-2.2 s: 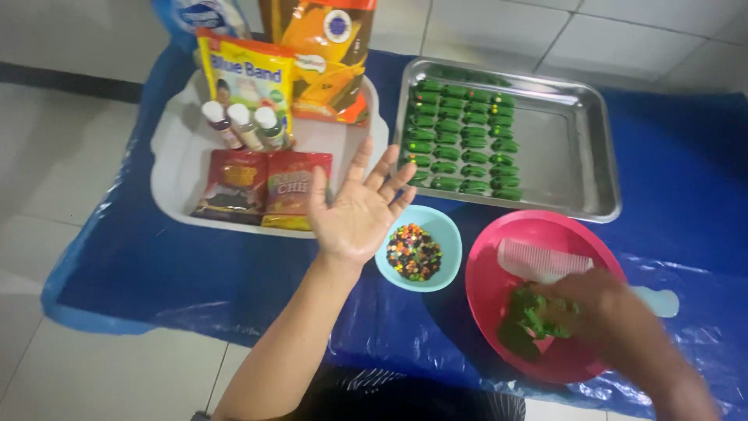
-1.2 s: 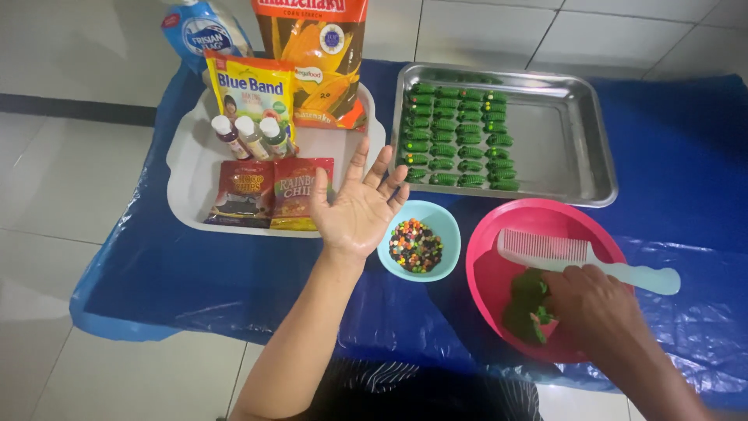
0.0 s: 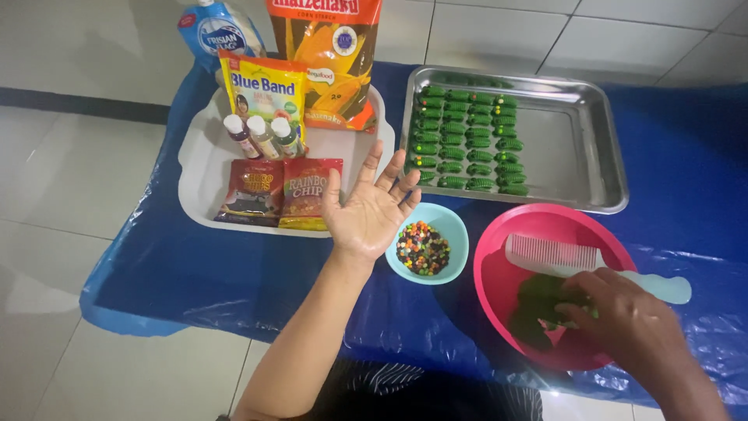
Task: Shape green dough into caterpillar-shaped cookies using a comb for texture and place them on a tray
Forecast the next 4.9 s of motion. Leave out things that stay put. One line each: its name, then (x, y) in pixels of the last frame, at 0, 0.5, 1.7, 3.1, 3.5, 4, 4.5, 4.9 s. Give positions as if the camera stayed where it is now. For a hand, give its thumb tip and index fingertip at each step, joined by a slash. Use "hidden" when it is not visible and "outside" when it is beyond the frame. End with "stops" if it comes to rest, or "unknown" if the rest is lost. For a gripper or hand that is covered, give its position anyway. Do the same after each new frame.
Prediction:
small green dough piece: hidden hidden hidden (589, 267) (555, 264) (535, 248) (507, 239) (515, 247)
left hand: (334, 169)/(381, 144) (336, 170)/(383, 145) (338, 172)/(385, 147) (418, 178)/(476, 163) (553, 198)/(609, 196) (552, 197)/(586, 188) (482, 177)/(545, 171) (485, 185)/(550, 179)
right hand: (570, 312)/(571, 295) (566, 305)/(565, 303) (588, 326)/(578, 310) (609, 279)/(589, 262) (554, 268)/(556, 262) (539, 253)/(554, 252) (556, 302)/(557, 297) (538, 265)/(542, 256)

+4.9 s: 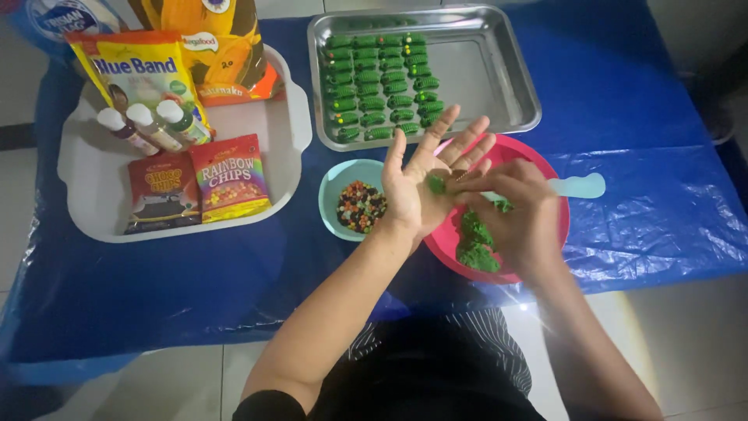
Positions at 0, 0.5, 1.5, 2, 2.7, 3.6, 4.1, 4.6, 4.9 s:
small green dough piece: (436, 184) (428, 179) hidden hidden hidden hidden hidden (431, 168) (433, 168)
left hand: (393, 128)/(452, 107) (402, 127)/(456, 105) (394, 151)/(462, 120) (384, 146)/(460, 138) (383, 236)/(359, 151) (401, 193)/(380, 116) (383, 133)/(455, 118) (426, 152)/(450, 124) (419, 153)/(440, 139)
right hand: (458, 195)/(459, 185) (445, 193)/(441, 181) (391, 287)/(376, 173) (413, 191)/(417, 114) (402, 186)/(391, 98) (433, 130)/(424, 54) (403, 147)/(407, 59) (475, 124)/(445, 42) (409, 148)/(399, 88)

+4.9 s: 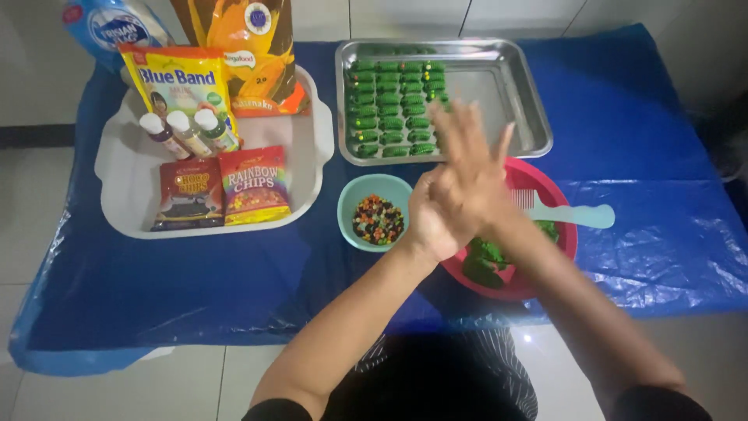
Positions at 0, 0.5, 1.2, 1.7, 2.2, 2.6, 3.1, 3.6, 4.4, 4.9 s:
light blue plastic comb: (536, 209) (536, 209) (536, 209) (536, 209) (493, 217) (508, 217) (505, 223) (502, 226) (539, 222) (504, 222)
small green dough piece: (457, 190) (459, 189) (517, 165) (490, 174) (494, 163) (502, 195) (495, 209) (496, 205) (499, 197) (501, 198)
left hand: (442, 175)/(463, 163) (450, 168)/(478, 142) (441, 160)/(463, 132) (460, 167)/(471, 138) (465, 169)/(496, 180) (443, 171)/(493, 156) (448, 178)/(503, 173) (457, 182)/(513, 187) (456, 177)/(501, 167) (464, 183)/(501, 176)
right hand: (437, 170)/(430, 113) (497, 144)/(504, 149) (508, 173)/(510, 161) (489, 183)/(493, 173) (491, 175)/(497, 161) (500, 206)/(502, 195) (487, 161)/(506, 114) (476, 187)/(491, 119) (555, 182)/(550, 180) (504, 207)/(509, 195)

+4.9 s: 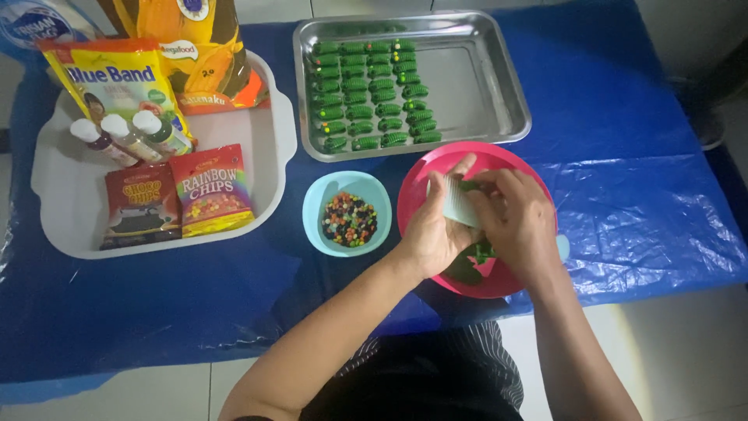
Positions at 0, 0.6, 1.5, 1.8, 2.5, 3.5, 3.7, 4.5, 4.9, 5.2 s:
light blue plastic comb: (473, 210) (518, 216) stops
small green dough piece: (470, 185) (492, 175) (412, 196) (396, 186) (275, 175) (281, 180) (283, 179) (289, 178) (267, 173) (272, 176)
left hand: (430, 171)/(470, 161) (423, 171)/(431, 128) (386, 151)/(431, 124) (377, 138)/(411, 115) (243, 129)/(297, 103) (250, 134)/(302, 109) (249, 135)/(306, 107) (250, 136)/(303, 104) (218, 133)/(273, 95) (228, 135)/(284, 99)
right hand: (472, 195)/(476, 183) (495, 181)/(496, 175) (430, 199)/(435, 192) (418, 191)/(422, 185) (349, 207)/(355, 214) (322, 201)/(317, 203) (297, 185)/(294, 182) (301, 168)/(295, 161) (335, 222)/(338, 221) (339, 216)/(343, 221)

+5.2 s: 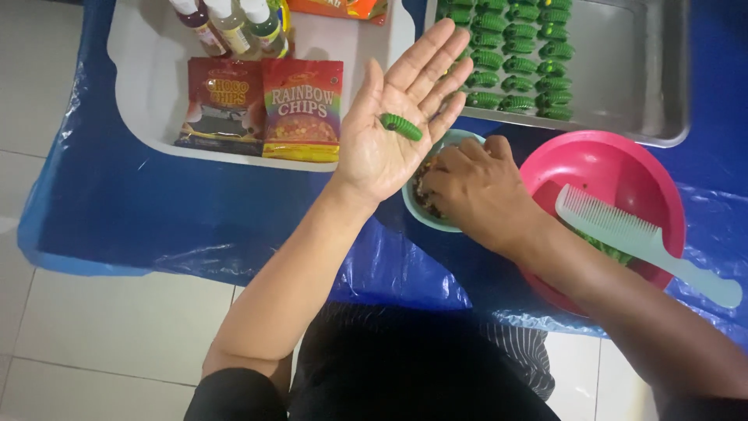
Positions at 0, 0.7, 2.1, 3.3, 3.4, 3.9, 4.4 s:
small green dough piece: (401, 126) (398, 125) (407, 134) (431, 151) (432, 152) (425, 140) (420, 137)
left hand: (374, 62)/(444, 30) (367, 59)/(441, 26) (385, 65)/(452, 31) (423, 87)/(486, 63) (421, 87)/(488, 62) (397, 72)/(468, 51) (378, 70)/(454, 43)
right hand: (438, 186)/(442, 192) (449, 175)/(452, 185) (464, 167)/(456, 163) (440, 130)/(434, 135) (439, 132)/(434, 135) (430, 141)/(422, 124) (421, 143)/(425, 119)

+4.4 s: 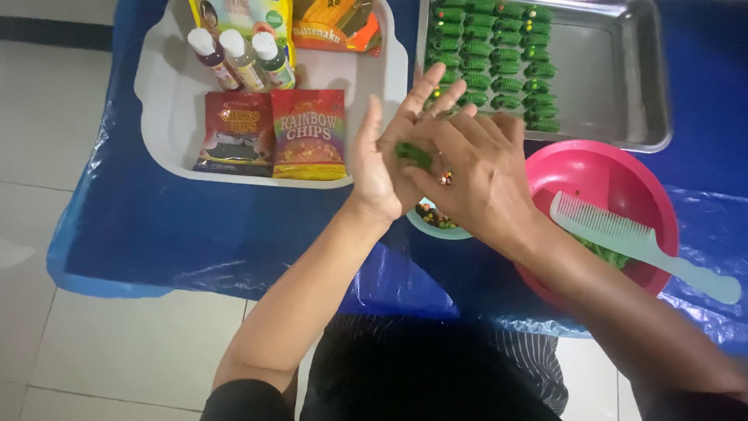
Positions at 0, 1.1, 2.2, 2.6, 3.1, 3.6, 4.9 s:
small green dough piece: (414, 153) (570, 75) (569, 17) (569, 19) hidden hidden hidden
left hand: (373, 97)/(440, 70) (357, 92)/(425, 62) (385, 71)/(427, 92) (385, 73)/(431, 86) (366, 87)/(418, 88) (358, 91)/(419, 87) (508, 142)/(530, 140)
right hand: (416, 159)/(417, 137) (576, 82)/(579, 76) (580, 22)/(581, 8) (594, 12)/outside (632, 140)/(649, 161) (583, 270)/(532, 247) (576, 247)/(571, 233)

